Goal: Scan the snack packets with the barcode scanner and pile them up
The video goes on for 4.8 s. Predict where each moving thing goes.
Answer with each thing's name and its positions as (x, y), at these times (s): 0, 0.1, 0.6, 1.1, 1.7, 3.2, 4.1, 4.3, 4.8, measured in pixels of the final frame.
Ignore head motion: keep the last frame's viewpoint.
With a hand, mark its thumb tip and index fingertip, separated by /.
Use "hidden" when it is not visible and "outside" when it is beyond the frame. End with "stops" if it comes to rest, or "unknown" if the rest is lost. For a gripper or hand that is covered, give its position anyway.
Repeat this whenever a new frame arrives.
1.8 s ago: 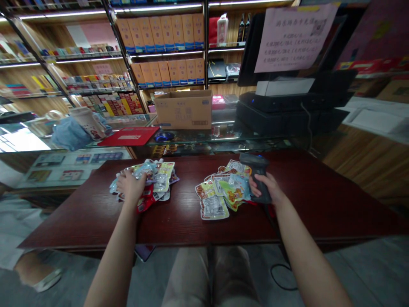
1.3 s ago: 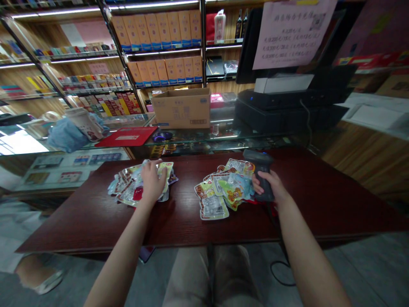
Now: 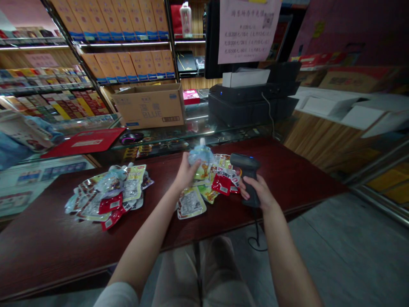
black handheld barcode scanner: (248, 177) (245, 176) (235, 179) (230, 189) (230, 197) (227, 183) (246, 186) (240, 185) (228, 182)
blue and green spouted pouch: (201, 158) (196, 155) (187, 151) (187, 151) (171, 154) (109, 183) stops
yellow and silver snack packet: (198, 177) (198, 177) (198, 177) (198, 177) (198, 177) (198, 177) (200, 161) (193, 153) (182, 146)
left hand: (200, 161)/(194, 158) (193, 156)/(187, 154) (191, 161)/(187, 154) (191, 162)/(188, 154) (171, 166)/(171, 160) (166, 180)/(166, 172) (197, 164)/(192, 163) (194, 158)/(189, 159) (184, 154)/(180, 151)
right hand: (242, 177)/(244, 180) (240, 177)/(242, 180) (228, 181)/(229, 182) (223, 190)/(224, 191) (222, 200)/(221, 199) (220, 184)/(221, 184) (240, 185)/(239, 185) (233, 184)/(231, 181) (221, 182)/(222, 183)

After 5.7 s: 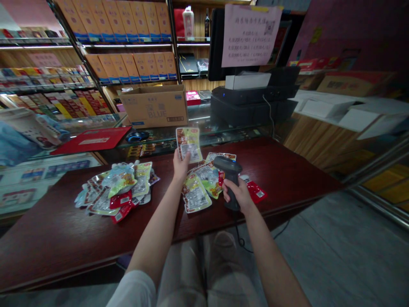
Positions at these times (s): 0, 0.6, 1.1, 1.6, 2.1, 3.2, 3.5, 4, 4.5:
black handheld barcode scanner: (230, 178) (226, 183) (211, 186) (212, 186) (213, 185) (243, 178) (238, 175) (232, 175) (231, 177)
yellow and silver snack packet: (189, 145) (142, 162) (114, 176) (118, 172) (113, 176) stops
yellow and silver snack packet: hidden hidden hidden hidden hidden (206, 159) (200, 149) (193, 146) (192, 146)
left hand: (190, 152)/(185, 149) (140, 166)/(136, 162) (111, 181)/(99, 176) (108, 174)/(107, 174) (141, 175)/(135, 166) (206, 164)/(198, 160) (198, 155)/(195, 151) (193, 153)/(189, 148) (192, 153)/(189, 148)
right hand: (223, 179)/(222, 178) (220, 184)/(221, 184) (204, 188)/(209, 191) (205, 188)/(209, 191) (207, 188)/(208, 187) (238, 176)/(237, 178) (232, 174)/(233, 175) (226, 175)/(226, 176) (225, 178)/(229, 183)

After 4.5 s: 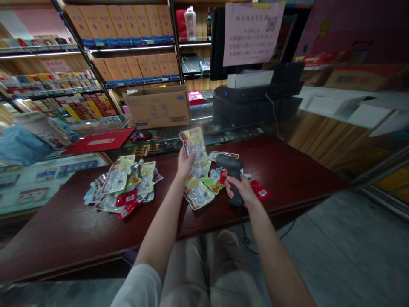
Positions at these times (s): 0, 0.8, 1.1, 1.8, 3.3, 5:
yellow and silver snack packet: (118, 176) (118, 176) (118, 176) (111, 184) (87, 233) (87, 233)
yellow and silver snack packet: (194, 145) (101, 174) (100, 178) (99, 186) (77, 219) (77, 219)
yellow and silver snack packet: (201, 168) (201, 168) (201, 168) (201, 168) (201, 168) (197, 146)
left hand: (194, 152)/(191, 147) (99, 175)/(94, 172) unknown

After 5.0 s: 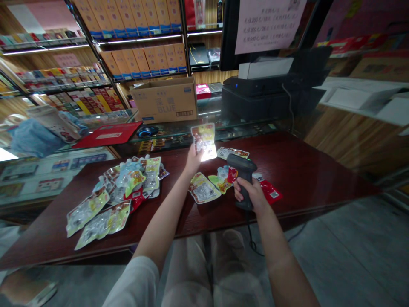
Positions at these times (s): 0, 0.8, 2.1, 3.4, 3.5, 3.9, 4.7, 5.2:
black handheld barcode scanner: (244, 177) (242, 179) (242, 179) (238, 173) (235, 171) (233, 173) (234, 175) (234, 176)
yellow and silver snack packet: (204, 142) (151, 158) (150, 168) stops
yellow and silver snack packet: (204, 188) (204, 188) (204, 188) (193, 149) (193, 149) (190, 149) (170, 155) (134, 167)
left hand: (204, 149)/(202, 143) (148, 161)/(143, 154) (187, 168)/(186, 165) (180, 141)/(181, 142) (183, 143)/(184, 142) (179, 144)/(181, 142) (167, 143)/(166, 145) (129, 157)/(123, 156)
right hand: (237, 178)/(240, 185) (236, 180)/(239, 185) (235, 179)/(239, 185) (231, 173)/(235, 179) (229, 172)/(233, 177) (227, 173)/(230, 176) (229, 176)/(232, 179) (228, 177)/(232, 183)

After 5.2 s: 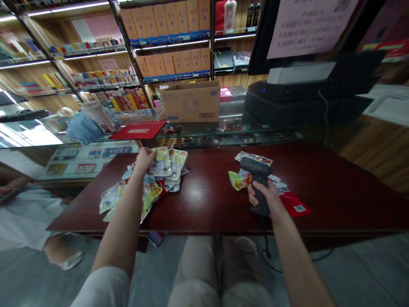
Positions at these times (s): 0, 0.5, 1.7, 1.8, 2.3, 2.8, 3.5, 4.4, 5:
black handheld barcode scanner: (258, 182) (258, 182) (300, 190) (301, 190) (287, 184) (257, 170) (259, 174) stops
blue and green spouted pouch: (238, 179) (238, 179) (239, 174) (237, 170) (226, 149) (217, 144) (220, 145) (156, 155) (162, 156)
left hand: (156, 151)/(150, 150) (156, 152)/(151, 152) (241, 175)/(235, 169) (238, 171)/(231, 166) (226, 152)/(220, 150) (221, 153)/(217, 147) (222, 156)/(219, 149) (146, 152)/(143, 152) (159, 156)/(156, 154)
right hand: (252, 181)/(255, 188) (252, 181)/(255, 189) (294, 188)/(287, 184) (294, 189)/(288, 186) (281, 182)/(276, 180) (253, 169)/(247, 166) (253, 174)/(247, 170) stops

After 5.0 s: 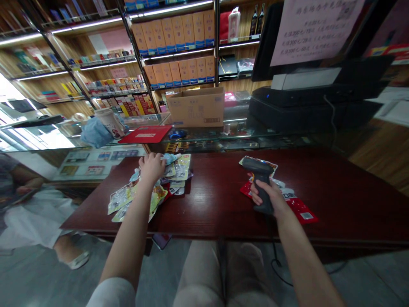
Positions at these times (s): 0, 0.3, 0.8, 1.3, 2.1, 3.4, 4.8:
black handheld barcode scanner: (261, 181) (262, 181) (291, 187) (294, 191) (291, 190) (289, 189) (260, 190)
yellow and silver snack packet: (260, 165) (260, 165) (260, 166) (259, 161) (243, 145) (211, 150) (199, 163)
left hand: (165, 159)/(163, 157) (173, 157)/(173, 155) (254, 174)/(250, 164) (257, 173)/(251, 160) (243, 152)/(236, 151) (206, 153)/(202, 149) (205, 174)/(202, 166)
right hand: (255, 180)/(249, 175) (256, 181)/(250, 174) (284, 184)/(284, 188) (287, 188)/(288, 195) (283, 187)/(285, 193) (282, 188)/(285, 192) (254, 189)/(258, 196)

